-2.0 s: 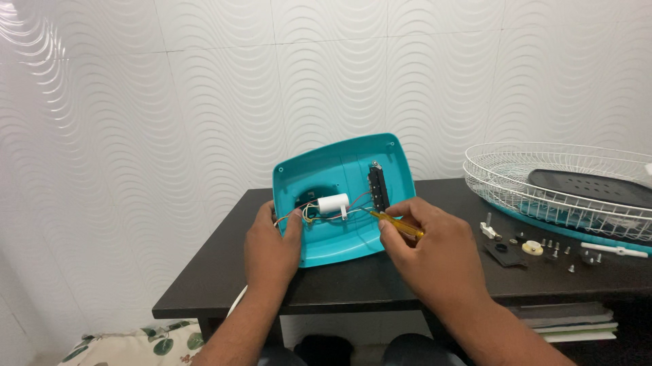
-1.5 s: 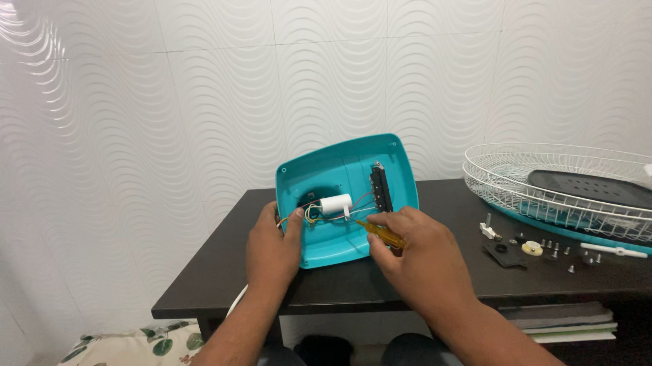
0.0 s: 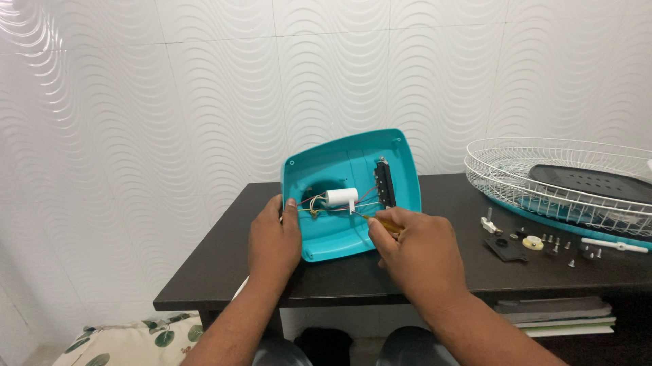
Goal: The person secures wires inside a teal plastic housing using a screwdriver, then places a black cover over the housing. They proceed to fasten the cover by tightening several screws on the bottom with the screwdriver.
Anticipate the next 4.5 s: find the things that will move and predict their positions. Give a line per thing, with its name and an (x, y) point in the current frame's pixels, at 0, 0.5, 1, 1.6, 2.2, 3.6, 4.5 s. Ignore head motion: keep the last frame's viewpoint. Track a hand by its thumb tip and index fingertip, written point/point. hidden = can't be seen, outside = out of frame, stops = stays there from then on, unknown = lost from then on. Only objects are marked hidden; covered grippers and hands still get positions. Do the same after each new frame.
yellow-handled screwdriver: (383, 223) (379, 213) (379, 215) (379, 214) (381, 220) (381, 223) (370, 218)
right hand: (363, 220)/(372, 217) (373, 220)/(384, 213) (373, 223)/(384, 210) (367, 219)/(384, 203) (377, 230)/(394, 212) (375, 230)/(380, 218) (372, 227)/(381, 227)

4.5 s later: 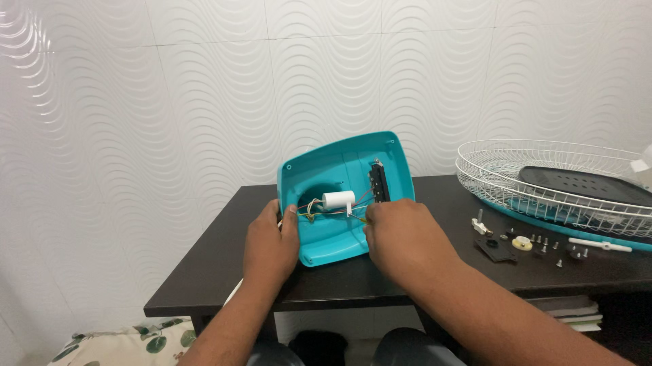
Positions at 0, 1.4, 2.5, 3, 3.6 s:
yellow-handled screwdriver: (364, 221) (357, 217) (418, 226) (419, 224) (434, 239)
left hand: (292, 205)/(289, 209) (290, 206)/(289, 211) (247, 232)/(241, 208) (284, 241)/(268, 227) (291, 245)/(271, 208)
right hand: (365, 229)/(374, 230) (363, 219)/(376, 240) (419, 232)/(419, 221) (415, 237)/(422, 213) (453, 202)/(461, 182)

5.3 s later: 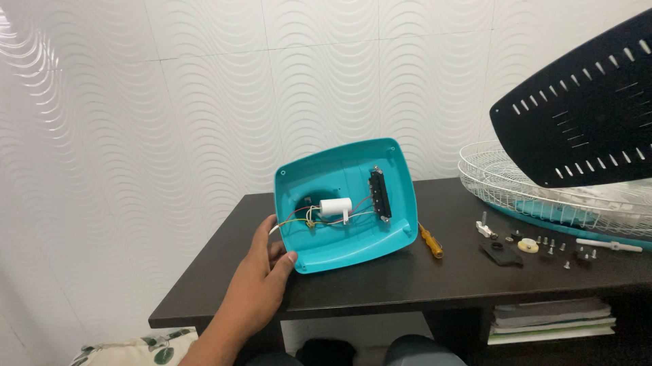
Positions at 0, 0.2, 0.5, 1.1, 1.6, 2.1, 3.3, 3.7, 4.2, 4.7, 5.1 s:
teal plastic fan base housing: (346, 205) (347, 204) (348, 205) (344, 206) (344, 206) (344, 206) (344, 206) (282, 199) (280, 199) (281, 200) (323, 212)
black vented cover: hidden hidden (612, 60) (450, 122) (366, 207) (371, 222) (369, 193) (368, 194) (363, 201) (366, 198) (419, 182)
left hand: (293, 252)/(271, 214) (291, 254)/(271, 213) (296, 252)/(268, 213) (388, 252)/(359, 232) (325, 228)/(340, 240) (293, 219)/(295, 210) (303, 223)/(259, 216) (308, 229)/(271, 217) (304, 230)/(271, 214) (300, 228)/(271, 216) (282, 224)/(268, 212)

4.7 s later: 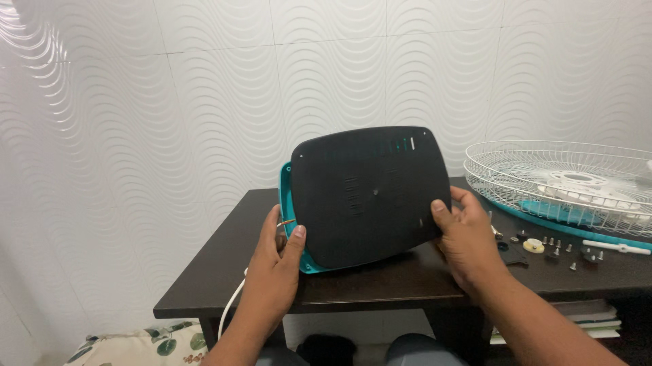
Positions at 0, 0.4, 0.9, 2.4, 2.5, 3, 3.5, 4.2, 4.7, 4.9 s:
teal plastic fan base housing: (286, 195) (328, 208) (292, 202) (278, 181) (387, 256) (394, 139) (381, 138) (379, 135) hidden hidden
black vented cover: (372, 195) (427, 180) (380, 221) (354, 200) (354, 199) (352, 201) (347, 202) (337, 210) (335, 210) (329, 206)
left hand: (305, 224)/(276, 212) (287, 220)/(272, 207) (273, 235)/(254, 211) (289, 216)/(272, 197) (288, 213)/(270, 195) (290, 208)/(271, 189) (284, 212)/(264, 189) (273, 196)/(271, 215) (268, 191)/(262, 212) (260, 191)/(266, 222)
right hand: (437, 203)/(442, 192) (494, 111)/(493, 113) (317, 193)/(312, 168) (401, 193)/(428, 176) (400, 192)/(428, 175) (397, 200)/(423, 190) (395, 195)/(419, 186) (397, 190)/(411, 195) (397, 189)/(409, 196) (381, 201)/(403, 185)

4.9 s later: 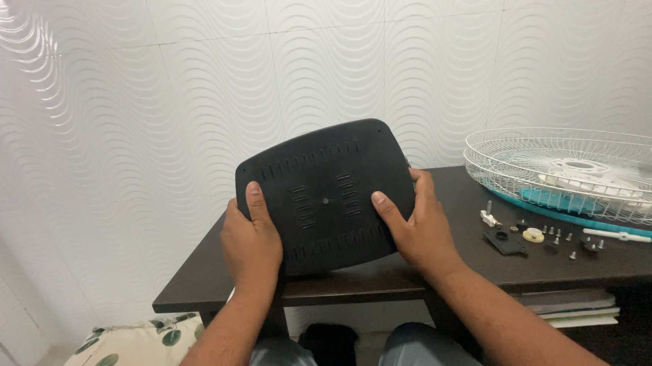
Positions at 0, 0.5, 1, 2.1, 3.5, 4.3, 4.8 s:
black vented cover: (325, 199) (340, 182) (345, 180) (322, 179) (326, 183) (322, 190) (305, 183)
left hand: (255, 185)/(262, 216) (261, 200)/(243, 197) (256, 213)/(275, 225) (257, 193)/(274, 205) (266, 194)/(277, 206) (262, 193)/(274, 209) (240, 190)/(260, 211)
right hand: (378, 193)/(400, 177) (402, 178)/(411, 180) (415, 174)/(412, 180) (412, 176)/(383, 199) (395, 181)/(380, 212) (396, 182)/(385, 226) (348, 239)/(395, 163)

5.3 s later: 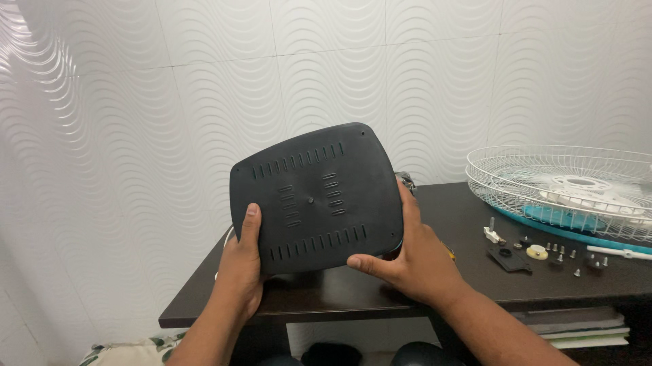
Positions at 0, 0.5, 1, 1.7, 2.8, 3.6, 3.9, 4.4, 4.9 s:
black vented cover: (313, 200) (319, 205) (326, 212) (332, 216) stops
left hand: (251, 206)/(267, 226) (266, 207)/(275, 224) (274, 209)/(282, 226) (279, 211)/(288, 227) (278, 212)/(284, 232) stops
right hand: (350, 261)/(399, 181) (364, 232)/(398, 203) (377, 215)/(400, 212) (423, 237)/(432, 225) (597, 268)/(602, 260) (595, 270)/(596, 263) (596, 270)/(599, 265) (601, 266)/(600, 259) (594, 269)/(597, 259)

